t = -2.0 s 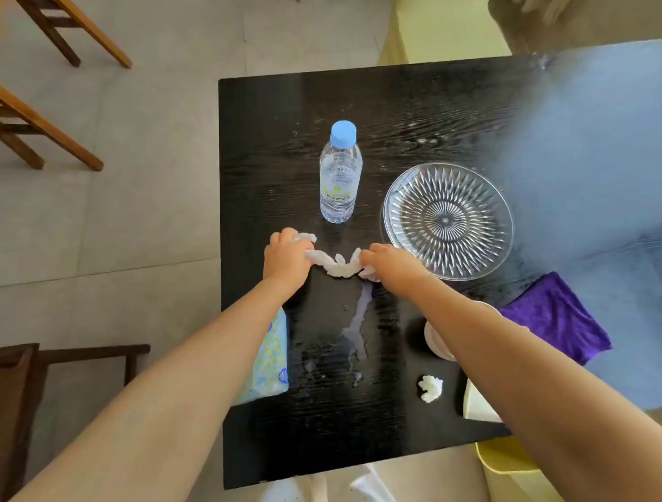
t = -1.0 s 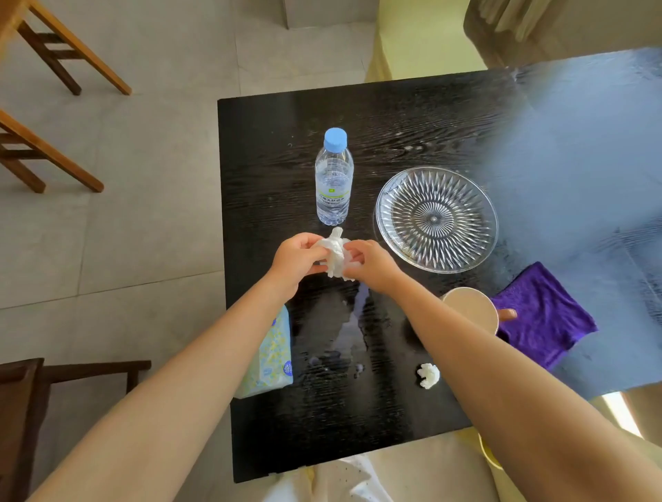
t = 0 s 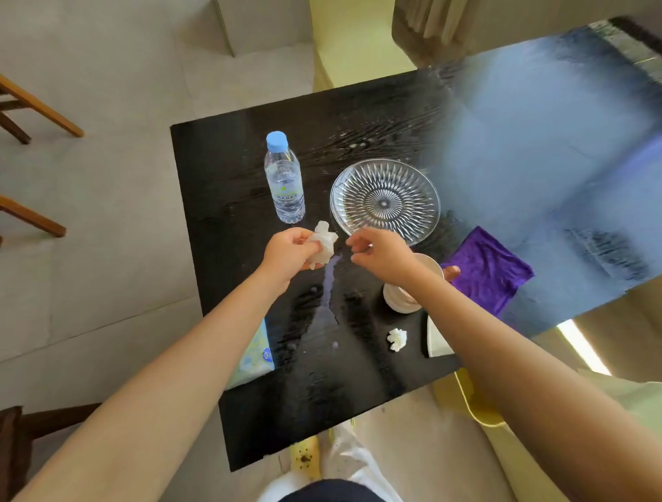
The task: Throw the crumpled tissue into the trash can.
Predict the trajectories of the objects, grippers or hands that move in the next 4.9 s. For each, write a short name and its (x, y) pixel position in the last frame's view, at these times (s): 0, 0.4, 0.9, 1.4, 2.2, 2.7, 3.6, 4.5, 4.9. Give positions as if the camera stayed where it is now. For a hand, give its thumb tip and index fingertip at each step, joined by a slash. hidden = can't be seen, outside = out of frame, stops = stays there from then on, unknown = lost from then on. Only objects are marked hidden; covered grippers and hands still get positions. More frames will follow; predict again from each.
large crumpled white tissue: (323, 243) (329, 296) (366, 368) (472, 396) (583, 338) outside (589, 368) (478, 391) (478, 391)
small white tissue ball: (397, 340) (390, 340) (378, 341) hidden hidden hidden hidden hidden hidden
white paper cup with red print: (438, 338) (438, 338) (438, 338) (438, 338) (484, 323) (579, 333) (549, 357) (490, 377) (472, 383)
left hand: (322, 244)/(322, 241) (326, 291)/(327, 291) (364, 346)/(371, 336) (433, 356)/(438, 347) (487, 334)/(479, 332) (597, 341)/(588, 336) (580, 314)/(580, 288) (567, 310)/(569, 284) (562, 321)/(561, 293)
right hand: (355, 255)/(349, 244) (395, 343)/(390, 332) (379, 351)/(377, 326) (454, 372)/(456, 343) (543, 327)/(537, 306) (643, 343)/(618, 322) (577, 360)/(579, 350) (487, 380)/(495, 369) (548, 373)/(546, 358)

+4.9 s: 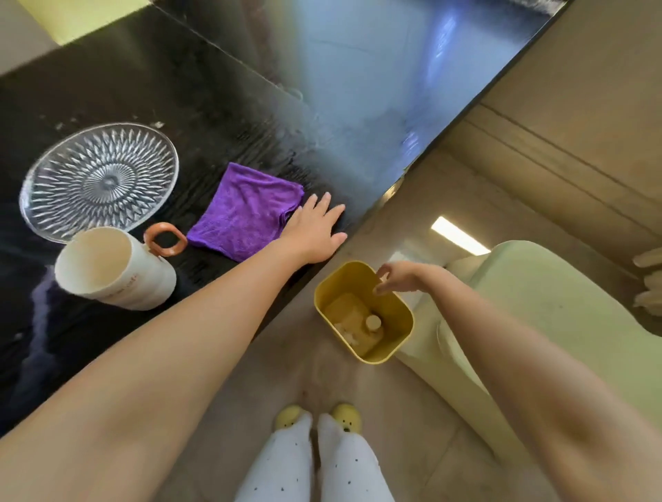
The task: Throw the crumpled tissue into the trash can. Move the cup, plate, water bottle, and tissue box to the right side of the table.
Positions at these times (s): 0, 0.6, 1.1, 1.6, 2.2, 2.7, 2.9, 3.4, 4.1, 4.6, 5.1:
beige mug with orange handle: (117, 270) (117, 270) (129, 270) (40, 258) outside outside outside (136, 53) (222, 58) (287, 41) (322, 67)
clear glass plate: (103, 182) (103, 182) (103, 182) (103, 182) (112, 183) (124, 174) (149, 146) (265, 65) (286, 76) (275, 67) (275, 67)
left hand: (344, 232)/(340, 200) (208, 242)/(209, 229) (91, 326)/(55, 292) (43, 275)/outside outside outside outside (150, 45)/(84, 1) (241, 56)/(189, 13) (303, 50)/outside (332, 77)/(295, 26)
right hand: (374, 290)/(378, 274) (270, 225)/(287, 222) (159, 244)/(165, 242) (76, 219)/(86, 227) (151, 192)/(183, 187) (168, 172)/(166, 168) (191, 130)/(189, 125) (310, 75)/(304, 71) (332, 90)/(332, 96) (318, 27)/(320, 32) (350, 60)/(353, 71)

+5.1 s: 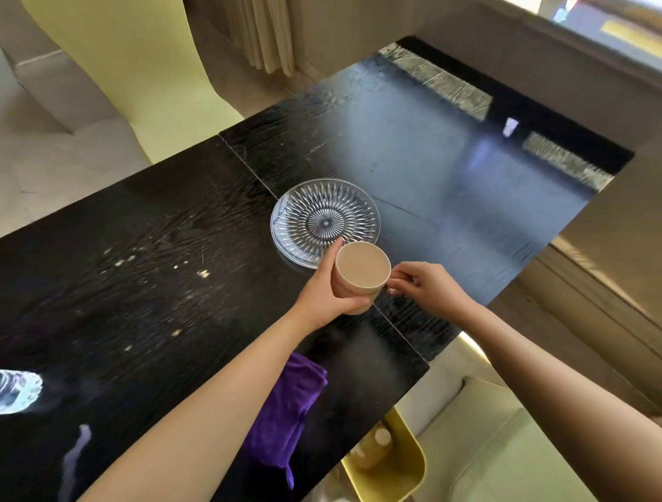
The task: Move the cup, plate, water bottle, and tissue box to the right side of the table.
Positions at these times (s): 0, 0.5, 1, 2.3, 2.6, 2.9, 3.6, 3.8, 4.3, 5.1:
beige mug with orange handle: (360, 276) (387, 263) (382, 261) hidden hidden hidden hidden hidden (379, 261) (379, 261)
water bottle with blue cap: (17, 391) (17, 391) (17, 391) (17, 391) outside outside (3, 343) (21, 308) (232, 250) (464, 251)
green and blue tissue pack: outside outside outside outside outside outside outside outside (137, 351) (343, 332)
left hand: (368, 302)/(341, 239) (294, 368)/(279, 328) (293, 384)/(277, 340) outside outside outside outside outside (104, 338)/(100, 311) (351, 319)/(341, 294)
right hand: (388, 280)/(390, 285) (409, 274)/(409, 285) (398, 282)/(408, 290) outside/(2, 399) outside outside outside outside (163, 285)/(186, 227) (469, 259)/(489, 231)

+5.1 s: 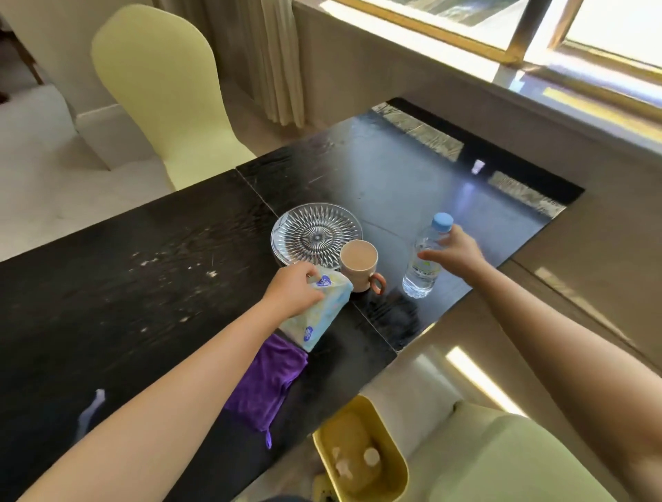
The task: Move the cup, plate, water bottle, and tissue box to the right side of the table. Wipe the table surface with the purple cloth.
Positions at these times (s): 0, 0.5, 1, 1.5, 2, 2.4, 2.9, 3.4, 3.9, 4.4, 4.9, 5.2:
water bottle with blue cap: (427, 258) (418, 248) (417, 250) (417, 250) (417, 250) (417, 250) (417, 250) (417, 250) hidden hidden hidden hidden
green and blue tissue pack: (318, 307) (326, 322) (386, 321) (397, 316) (397, 323) (392, 324) (394, 327) (394, 327) (394, 327) hidden hidden hidden
purple cloth: (267, 384) (267, 384) (267, 384) (267, 384) (267, 384) (267, 384) (265, 374) (267, 377) (158, 421) outside outside (70, 462)
left hand: (321, 290)/(316, 274) (328, 307)/(324, 291) (386, 311)/(389, 295) (401, 334)/(376, 305) (391, 330)/(367, 312) (349, 334)/(335, 313) (231, 382)/(220, 360) (216, 385)/(214, 380) (113, 460)/(117, 447) outside outside (8, 445)/(23, 436)
right hand: (418, 253)/(437, 235) (410, 242)/(434, 231) (385, 289)/(384, 308) (410, 303)/(409, 308) (412, 312)/(419, 317) (413, 300)/(419, 297) (289, 338)/(297, 327) (259, 332)/(252, 328) (177, 384)/(180, 377) (30, 465)/(24, 467) (64, 455)/(69, 455) (92, 401)/(104, 390)

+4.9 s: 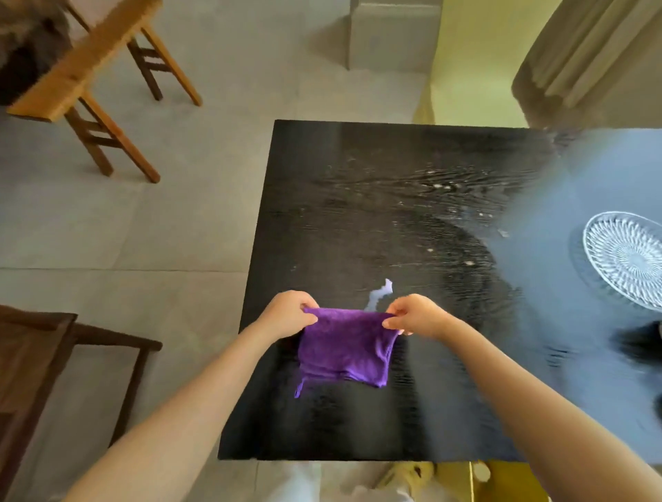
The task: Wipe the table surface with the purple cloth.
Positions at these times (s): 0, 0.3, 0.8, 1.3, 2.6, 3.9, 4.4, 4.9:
purple cloth: (346, 347) (356, 321) (354, 314) (357, 292) (330, 310) (440, 327) (403, 236) (411, 247)
left hand: (315, 315)/(319, 311) (331, 283)/(334, 281) (300, 300)/(286, 278) (300, 298)/(285, 282) (305, 393)/(281, 370) (396, 383)/(364, 354) stops
right hand: (384, 324)/(386, 327) (395, 290)/(398, 285) (343, 346)/(338, 318) (349, 314)/(347, 287) (320, 315)/(309, 296) (420, 320)/(419, 296) (385, 230)/(380, 216) (398, 245)/(392, 234)

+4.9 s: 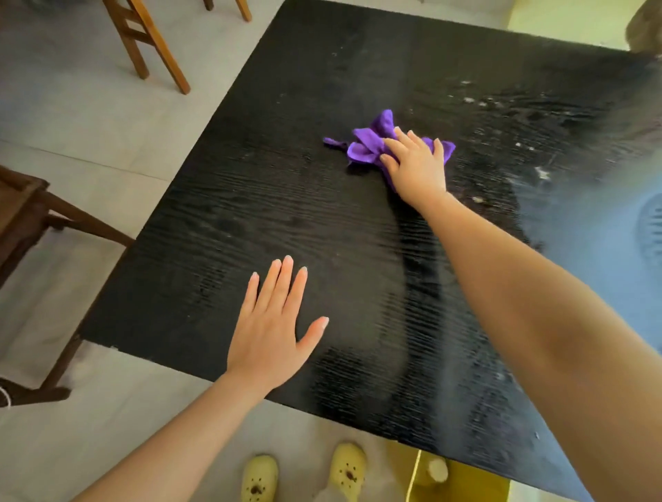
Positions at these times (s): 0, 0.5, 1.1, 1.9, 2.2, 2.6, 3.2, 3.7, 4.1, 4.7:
purple cloth: (395, 151) (482, 293) (420, 380) (624, 459) hidden hidden hidden hidden hidden outside
left hand: (320, 316)/(296, 272) (321, 315)/(300, 265) (395, 350)/(403, 317) (650, 440)/(649, 415) unknown
right hand: (385, 155)/(385, 144) (475, 308)/(476, 294) (371, 398)/(381, 361) outside unknown

